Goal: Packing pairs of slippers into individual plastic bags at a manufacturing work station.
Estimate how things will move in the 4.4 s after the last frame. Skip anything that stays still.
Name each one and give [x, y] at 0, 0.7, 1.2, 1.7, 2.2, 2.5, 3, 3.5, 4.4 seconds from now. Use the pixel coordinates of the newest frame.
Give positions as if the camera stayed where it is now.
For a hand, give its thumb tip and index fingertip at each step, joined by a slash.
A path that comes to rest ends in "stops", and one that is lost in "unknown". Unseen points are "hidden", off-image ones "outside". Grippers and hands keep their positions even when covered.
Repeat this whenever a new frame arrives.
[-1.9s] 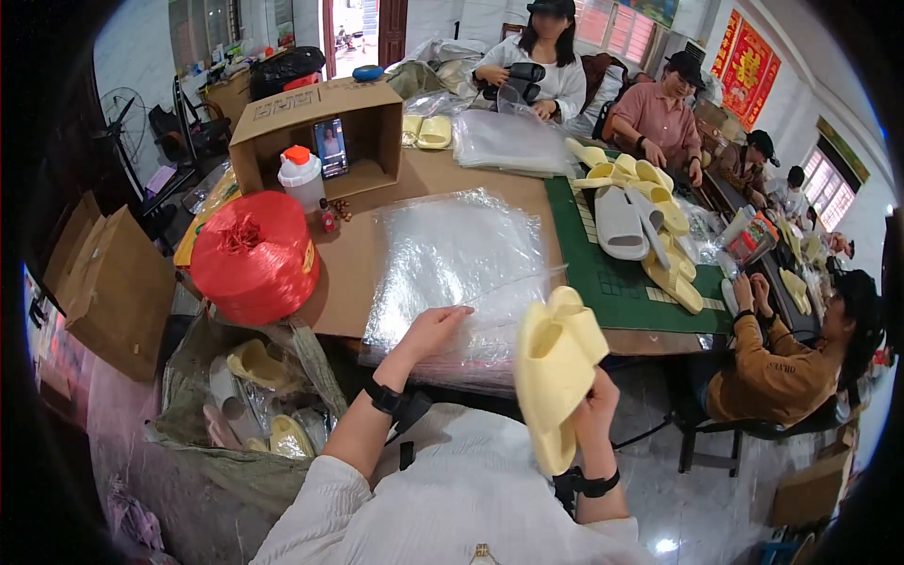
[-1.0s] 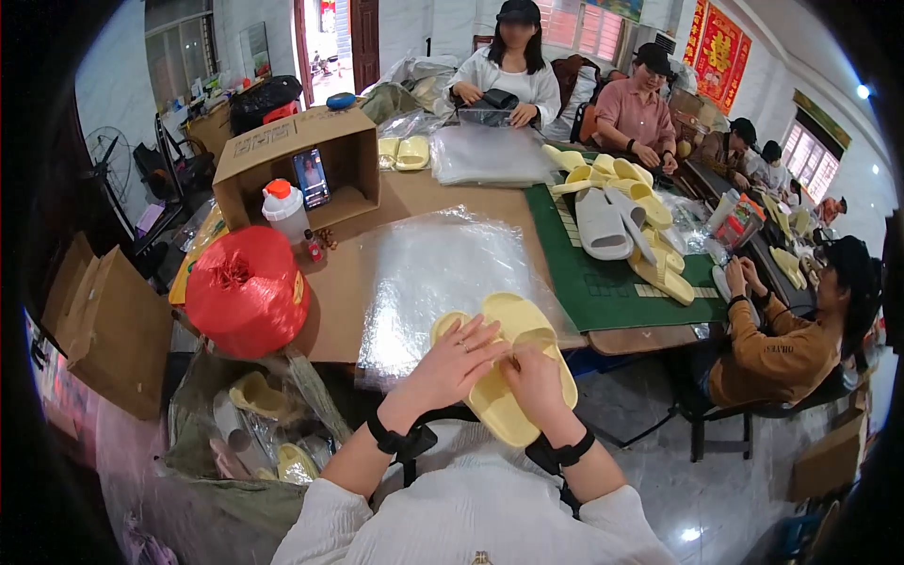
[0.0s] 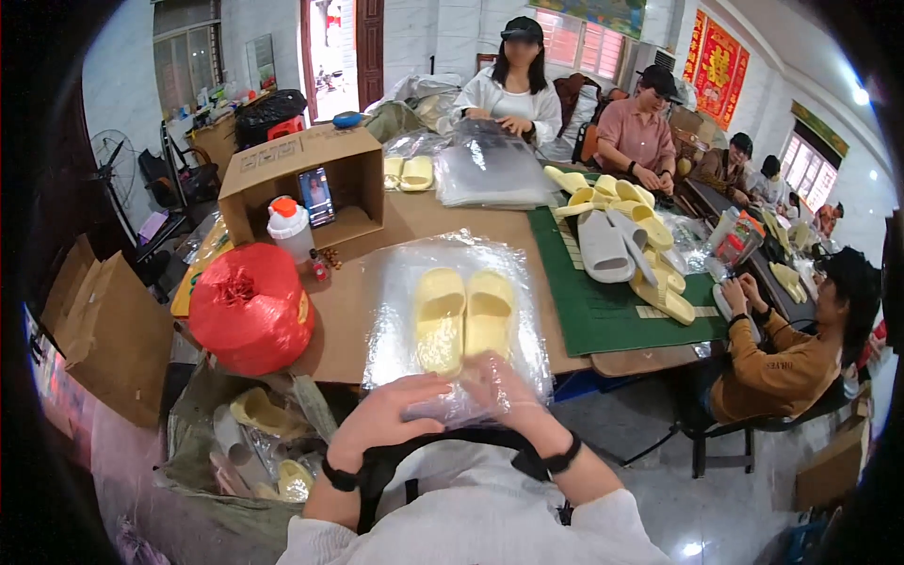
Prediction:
pair of yellow slippers: [465, 319] [466, 322] [467, 322] [466, 324] [476, 315] [469, 317] [473, 314] [470, 306] [418, 335]
clear plastic bag: [460, 325] [459, 326] [464, 325] [464, 328] [470, 318] [468, 318] [468, 315] [468, 309] [418, 334]
left hand: [438, 415]/[444, 385] [401, 379]/[396, 386] [392, 381]/[394, 385] [389, 382]/[397, 385] [388, 352]/[396, 347] [412, 366]/[403, 363] [442, 345]/[409, 334] [435, 344]/[436, 333] [376, 387]/[377, 357]
right hand: [469, 382]/[469, 361] [518, 370]/[529, 370] [537, 370]/[536, 374] [541, 367]/[536, 364] [564, 331]/[562, 328] [537, 350]/[546, 346] [510, 351]/[542, 331] [507, 358]/[519, 328] [457, 413]/[464, 372]

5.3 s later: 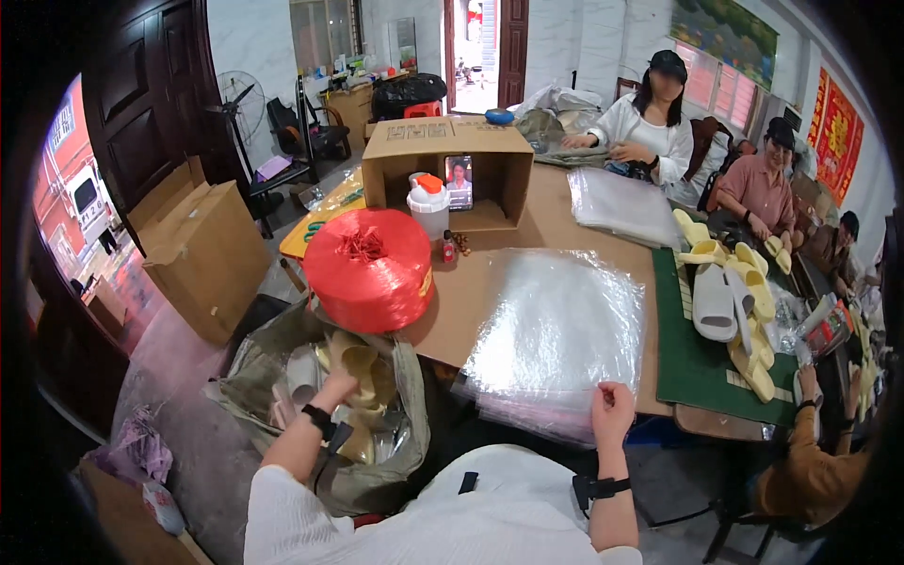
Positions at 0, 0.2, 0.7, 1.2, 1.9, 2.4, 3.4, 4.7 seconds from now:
pair of yellow slippers: [359, 370] [379, 361] [359, 366] stops
clear plastic bag: [359, 374] [379, 366] [357, 368] stops
pair of grey slippers: [720, 302] [720, 302] [720, 302] [720, 302] [720, 302] [734, 314] [659, 256] [599, 342]
left hand: [354, 388]/[351, 385] [367, 374]/[363, 371] [341, 403]/[338, 395] [445, 346]/[434, 329] [542, 363]/[544, 336] [544, 359]/[546, 336] [549, 365]/[549, 338] [562, 363]/[563, 336]
right hand: [600, 392]/[603, 388] [608, 396]/[611, 394] [607, 397]/[611, 394] [593, 393]/[597, 390] [587, 391]/[590, 388] [709, 321]/[701, 342] [717, 274]/[702, 278] [591, 332]/[629, 340]

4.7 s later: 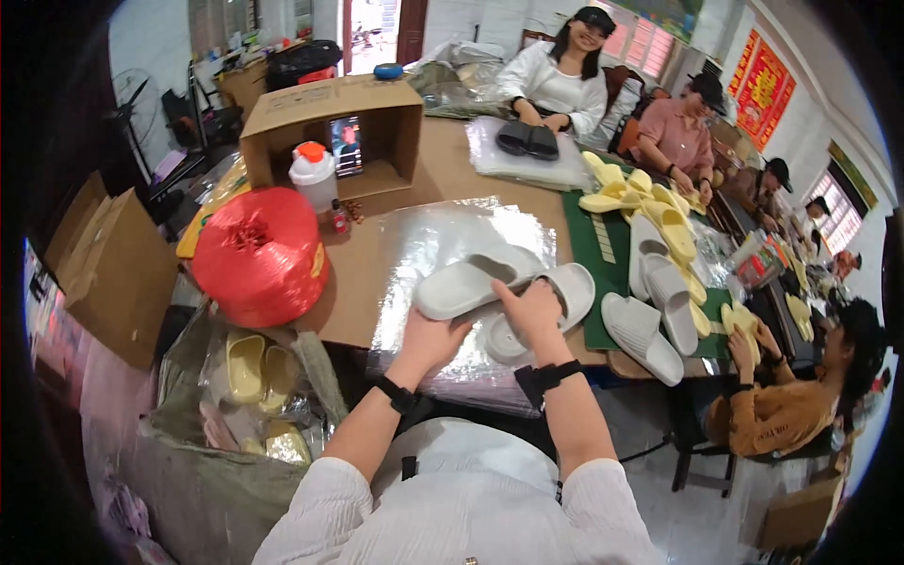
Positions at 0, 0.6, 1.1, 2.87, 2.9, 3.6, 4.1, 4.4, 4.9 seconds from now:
pair of grey slippers: [506, 297] [535, 291] [558, 317] [605, 398] [604, 398] [595, 398] [526, 412] [517, 375] [504, 273]
clear plastic bag: [463, 290] [463, 290] [463, 290] [472, 296] [473, 295] [472, 297] [473, 291] [481, 303] [496, 297]
left hand: [470, 324]/[465, 296] [467, 324]/[460, 297] [469, 331]/[460, 297] [458, 335]/[468, 335] [458, 334]/[469, 334] [467, 352]/[472, 343] [487, 330]/[488, 325] [512, 363]/[520, 353] [480, 356]/[481, 358]
right hand: [496, 286]/[538, 288] [538, 275]/[556, 282] [572, 318]/[576, 319] [617, 411]/[621, 396] [616, 411]/[620, 396] [606, 416]/[615, 395] [540, 417]/[549, 406] [522, 370]/[534, 369] [494, 272]/[507, 277]

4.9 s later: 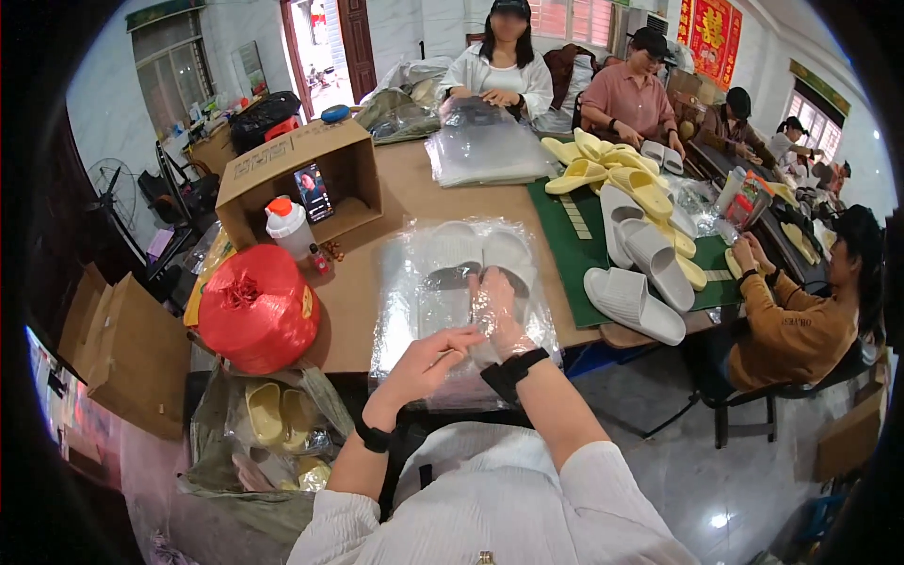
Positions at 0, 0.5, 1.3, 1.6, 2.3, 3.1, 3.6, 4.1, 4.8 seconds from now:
pair of grey slippers: [477, 275] [462, 305] [462, 305] [462, 305] [477, 302] [472, 301] [476, 297] [489, 279] [481, 283]
clear plastic bag: [469, 299] [460, 312] [462, 314] [461, 312] [475, 305] [469, 302] [471, 298] [485, 282] [484, 285]
left hand: [463, 358]/[465, 359] [404, 360]/[394, 334] [391, 386]/[395, 350] [409, 385]/[419, 371] [416, 347]/[414, 359] [452, 349]/[420, 344] [438, 346]/[422, 339] [444, 358]/[442, 324] [440, 364]/[434, 333]
right hand: [469, 277]/[484, 278] [546, 356]/[559, 329] [554, 371]/[548, 338] [534, 377]/[531, 371] [543, 334]/[550, 346] [496, 351]/[500, 343] [502, 347]/[507, 342] [519, 344]/[563, 307] [490, 375]/[507, 337]

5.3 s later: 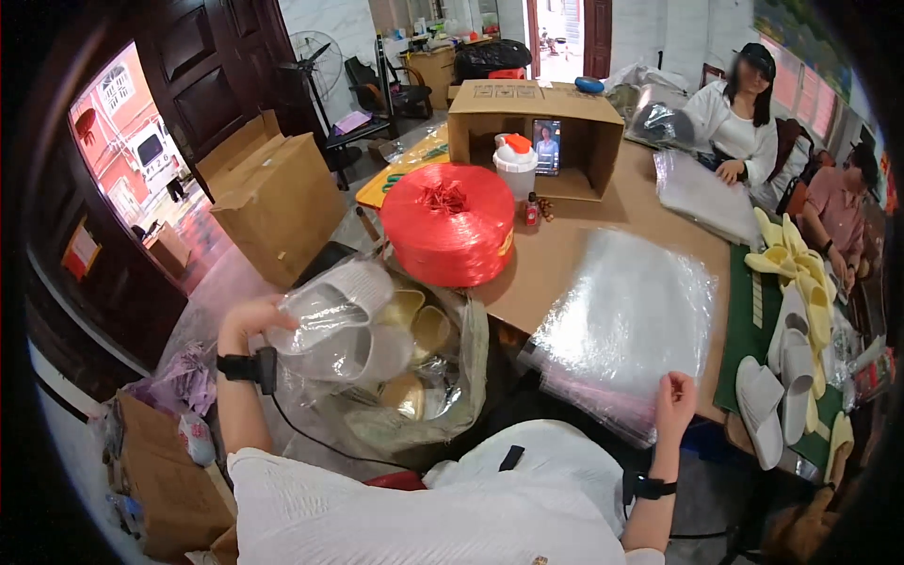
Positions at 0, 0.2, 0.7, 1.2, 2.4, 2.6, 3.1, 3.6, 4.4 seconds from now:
pair of grey slippers: [343, 325] [401, 341] [431, 359] stops
clear plastic bag: [340, 329] [400, 345] [426, 361] stops
pair of grey slippers: [777, 395] [777, 395] [777, 395] [777, 395] [758, 366] [742, 335] [628, 335] [724, 389] [718, 374]
left hand: [297, 326]/[307, 309] [362, 340]/[364, 342] [413, 387]/[398, 395] [434, 373]/[433, 355] [609, 364]/[617, 338] [607, 363]/[615, 337] [614, 363]/[619, 339] [612, 384]/[621, 337] [608, 386]/[624, 346]
right hand: [664, 381]/[670, 377] [655, 382]/[658, 381] [646, 379]/[650, 381] [642, 377]/[647, 377] [761, 358]/[766, 361] [749, 337]/[753, 339] [632, 326]/[642, 328] [735, 378]/[734, 394] [723, 378]/[727, 385]

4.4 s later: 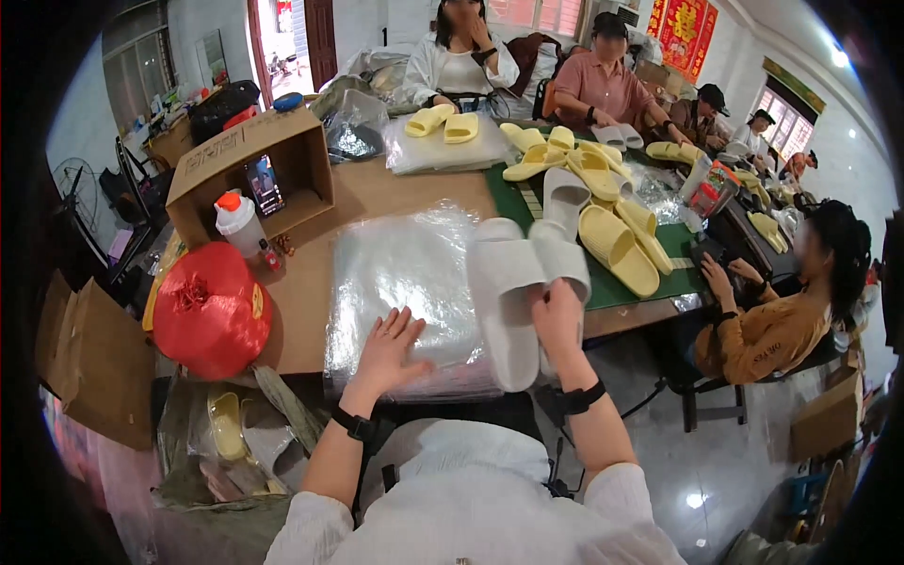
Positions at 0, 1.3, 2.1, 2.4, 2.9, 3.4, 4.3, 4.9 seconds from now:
pair of grey slippers: [525, 294] [487, 387] [430, 281] [421, 295] [421, 295] [419, 302] [426, 305] [418, 297]
clear plastic bag: [407, 294] [416, 294] [427, 299] [421, 307] [421, 307] [418, 308] [425, 304] [421, 297]
left hand: [430, 366]/[421, 323] [423, 333]/[429, 316] [423, 364]/[439, 335] [383, 377]/[375, 336] [360, 377]/[361, 345] [362, 400]/[365, 367] [371, 344]/[365, 361] [415, 357]/[402, 326]
right hand: [534, 293]/[544, 296] [483, 387]/[493, 381] [423, 282]/[434, 279] [435, 350]/[440, 318] [523, 364]/[519, 337] [518, 351]/[518, 350] [509, 322]/[517, 317] [434, 367]/[431, 331]

